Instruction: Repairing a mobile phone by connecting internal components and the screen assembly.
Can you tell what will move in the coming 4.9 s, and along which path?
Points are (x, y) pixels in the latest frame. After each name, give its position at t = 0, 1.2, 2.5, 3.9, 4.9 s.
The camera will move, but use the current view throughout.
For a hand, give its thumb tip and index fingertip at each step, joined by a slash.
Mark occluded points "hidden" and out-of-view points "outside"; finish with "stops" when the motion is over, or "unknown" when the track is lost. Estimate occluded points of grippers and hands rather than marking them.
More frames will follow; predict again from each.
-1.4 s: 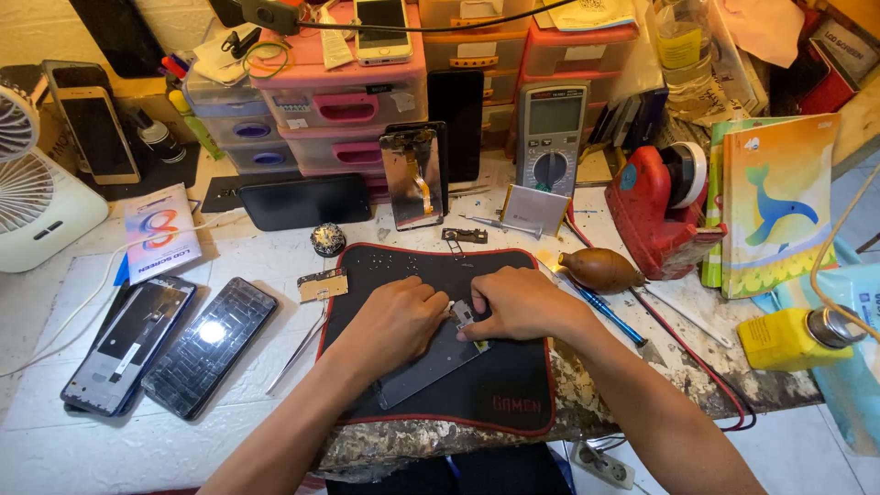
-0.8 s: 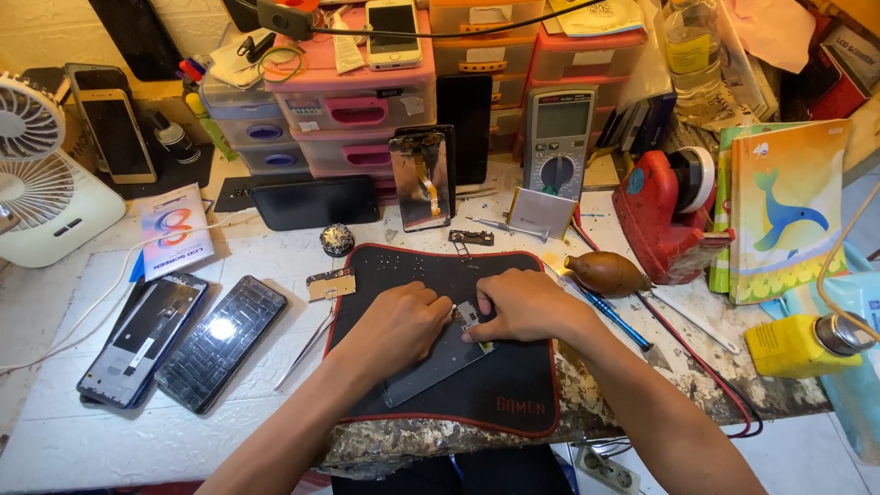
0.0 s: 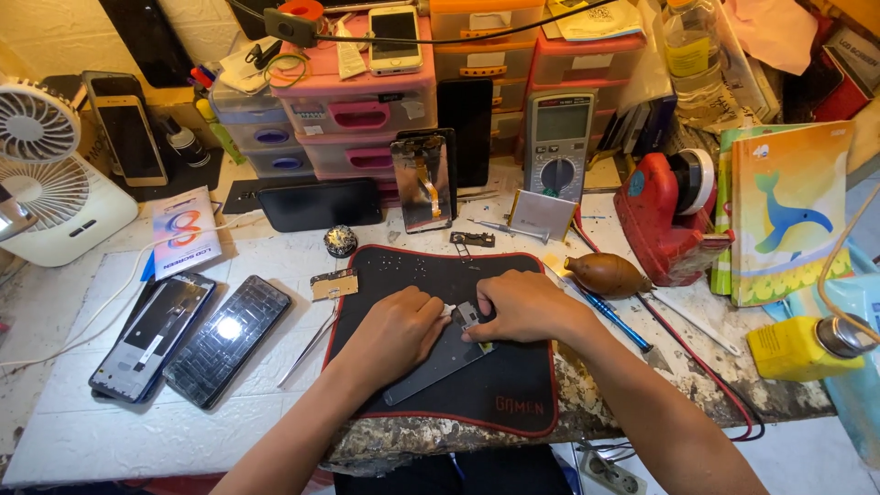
small white glue tube: (447, 311) (445, 313) (442, 314) (418, 329) (393, 343)
left hand: (441, 318)/(435, 320) (441, 320)/(432, 323) (441, 319)/(427, 333) (416, 335)/(404, 347) (390, 350)/(383, 359)

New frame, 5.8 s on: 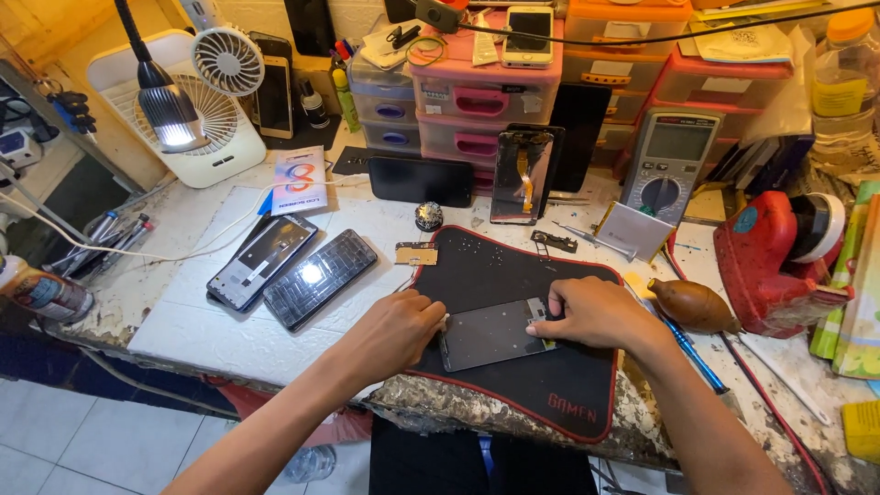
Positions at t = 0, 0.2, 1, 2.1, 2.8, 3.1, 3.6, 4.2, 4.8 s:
gray phone screen panel: (496, 334) (496, 334) (496, 334) (495, 335) (525, 349) stops
small white glue tube: (444, 320) (439, 322) (440, 325) (403, 315) (472, 306) (504, 288) (512, 282) stops
left hand: (440, 323)/(431, 331) (435, 325)/(428, 331) (421, 329)/(425, 325) (403, 319)/(410, 329) (477, 309)/(484, 317) (499, 300)/(500, 287) (507, 284)/(499, 286) stops
right hand: (531, 332)/(559, 319) (532, 332)/(558, 319) (531, 332)/(558, 319) (491, 367)/(477, 279) (527, 309)/(536, 257) (528, 331)/(539, 281) (525, 327)/(533, 282) stops

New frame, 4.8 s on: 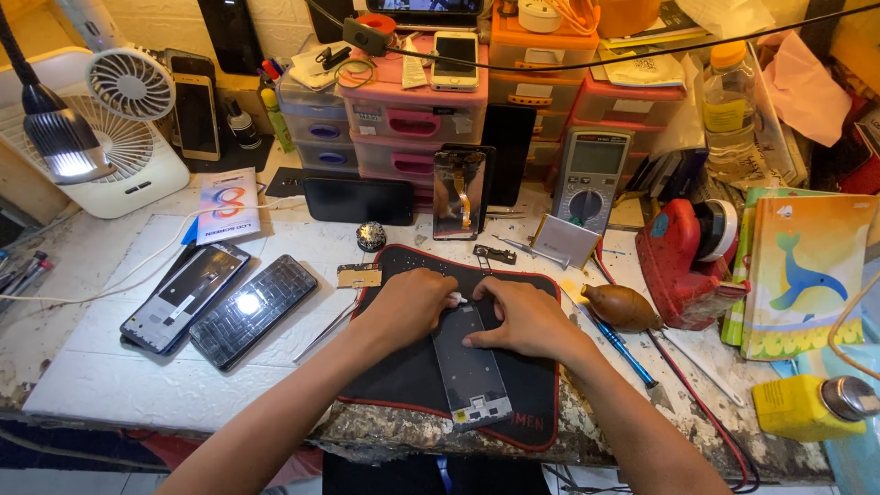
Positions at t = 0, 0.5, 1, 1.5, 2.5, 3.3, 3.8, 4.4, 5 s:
gray phone screen panel: (470, 367) (470, 365) (471, 365) (470, 364) (471, 366) (458, 356) (449, 342) stops
small white glue tube: (454, 297) (449, 300) (444, 302) (434, 305) (425, 301) (426, 298) (458, 289) (473, 302) (480, 301)
left hand: (447, 301)/(446, 301) (447, 298)/(442, 302) (444, 303)/(437, 306) (432, 307)/(424, 311) (412, 314)/(414, 305) (431, 297)/(438, 310) (464, 289)/(457, 305) (470, 307)/(467, 303) (475, 306)/(468, 306)
right hand: (473, 342)/(478, 299) (473, 344)/(477, 300) (473, 343)/(477, 301) (471, 345)/(477, 302) (477, 336)/(480, 298) (536, 402)/(493, 383) (509, 420)/(450, 408) (485, 345)/(505, 318) (488, 345)/(504, 318)

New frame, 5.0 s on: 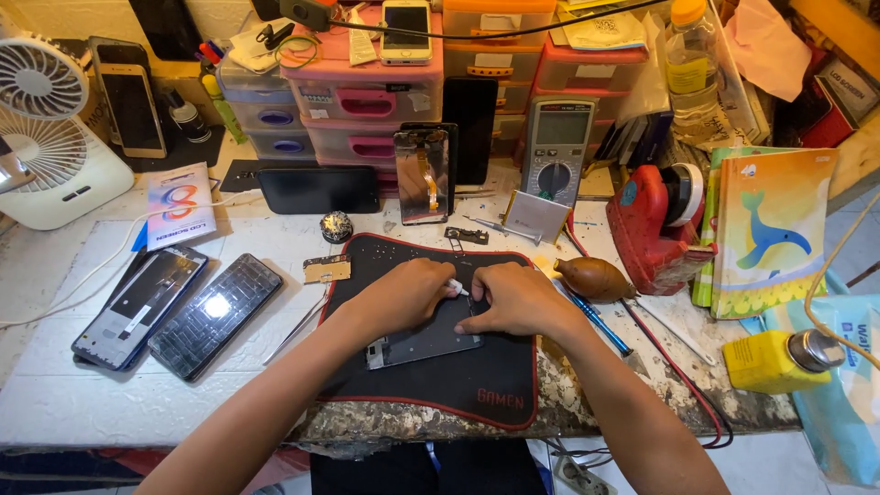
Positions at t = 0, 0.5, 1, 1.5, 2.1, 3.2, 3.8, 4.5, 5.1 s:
small white glue tube: (454, 286) (454, 288) (452, 289) (449, 297) (437, 299) (408, 307) (391, 310) (370, 312) (357, 310)
left hand: (449, 291)/(442, 292) (452, 289)/(444, 291) (450, 292)/(441, 293) (446, 300)/(437, 303) (435, 303)/(425, 307) (396, 311)/(397, 314) (378, 312)/(383, 314) (359, 316)/(359, 319) (342, 321)/(346, 319)

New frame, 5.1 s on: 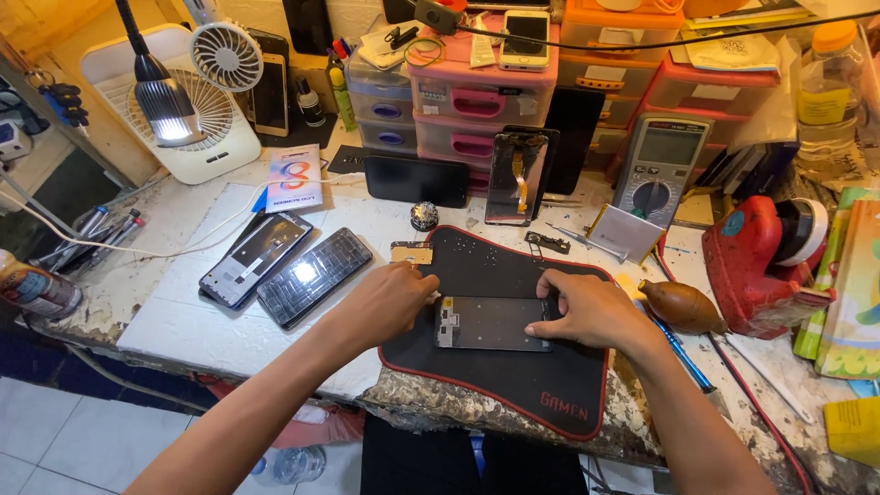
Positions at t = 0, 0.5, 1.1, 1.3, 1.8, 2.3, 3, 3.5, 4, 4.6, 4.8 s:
small white glue tube: (435, 293) (426, 293) (422, 282) (416, 280) (420, 287) (422, 287) (423, 265) (528, 297) (533, 296) stops
left hand: (420, 301)/(423, 300) (417, 300)/(414, 297) (422, 291)/(427, 278) (416, 287)/(424, 284) (422, 293)/(423, 300) (423, 292)/(423, 298) (428, 274)/(429, 275) (530, 306)/(526, 298) (534, 301)/(527, 298) stops
right hand: (533, 332)/(542, 299) (533, 332)/(542, 299) (534, 332)/(543, 299) (534, 332)/(543, 299) (535, 331)/(542, 298) (532, 331)/(542, 298) (566, 280)/(560, 283) (579, 319)/(567, 299) stops

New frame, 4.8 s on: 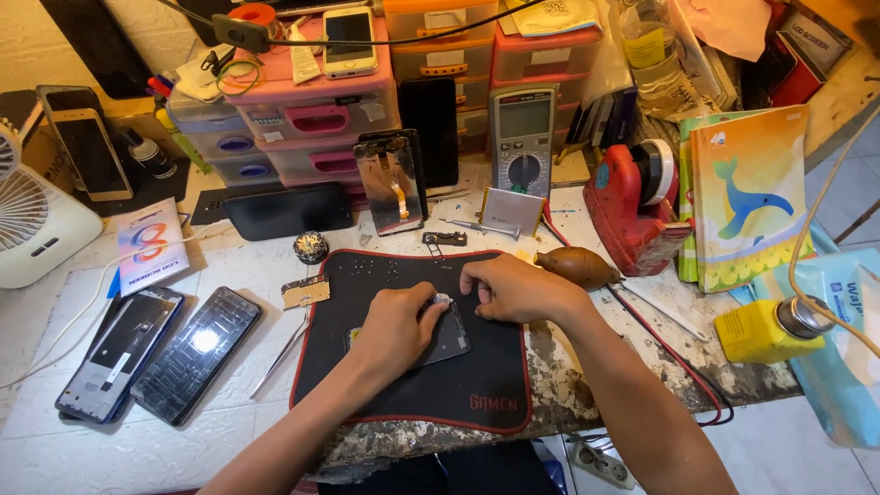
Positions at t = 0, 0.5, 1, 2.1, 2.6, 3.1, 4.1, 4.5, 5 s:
small white glue tube: (441, 300) (441, 301) (440, 302) (378, 225) (372, 247) (398, 265) (310, 230) (313, 231) (330, 244)
small white glue cap: hidden hidden hidden hidden (485, 269) (482, 276) (475, 267) (466, 274) (466, 274)
left hand: (440, 305)/(434, 306) (439, 307)/(434, 307) (438, 308)/(434, 309) (378, 224)/(389, 217) (370, 250)/(381, 240) (400, 272)/(405, 257) (314, 230)/(318, 222) (316, 231)/(323, 231) (341, 253)/(339, 242)
right hand: (483, 313)/(472, 297) (483, 312)/(473, 296) (482, 314)/(472, 296) (476, 267)/(478, 261) (488, 261)/(485, 255) (485, 287)/(487, 272) (472, 278)/(471, 264) (406, 386)/(372, 302) (409, 380)/(371, 314)

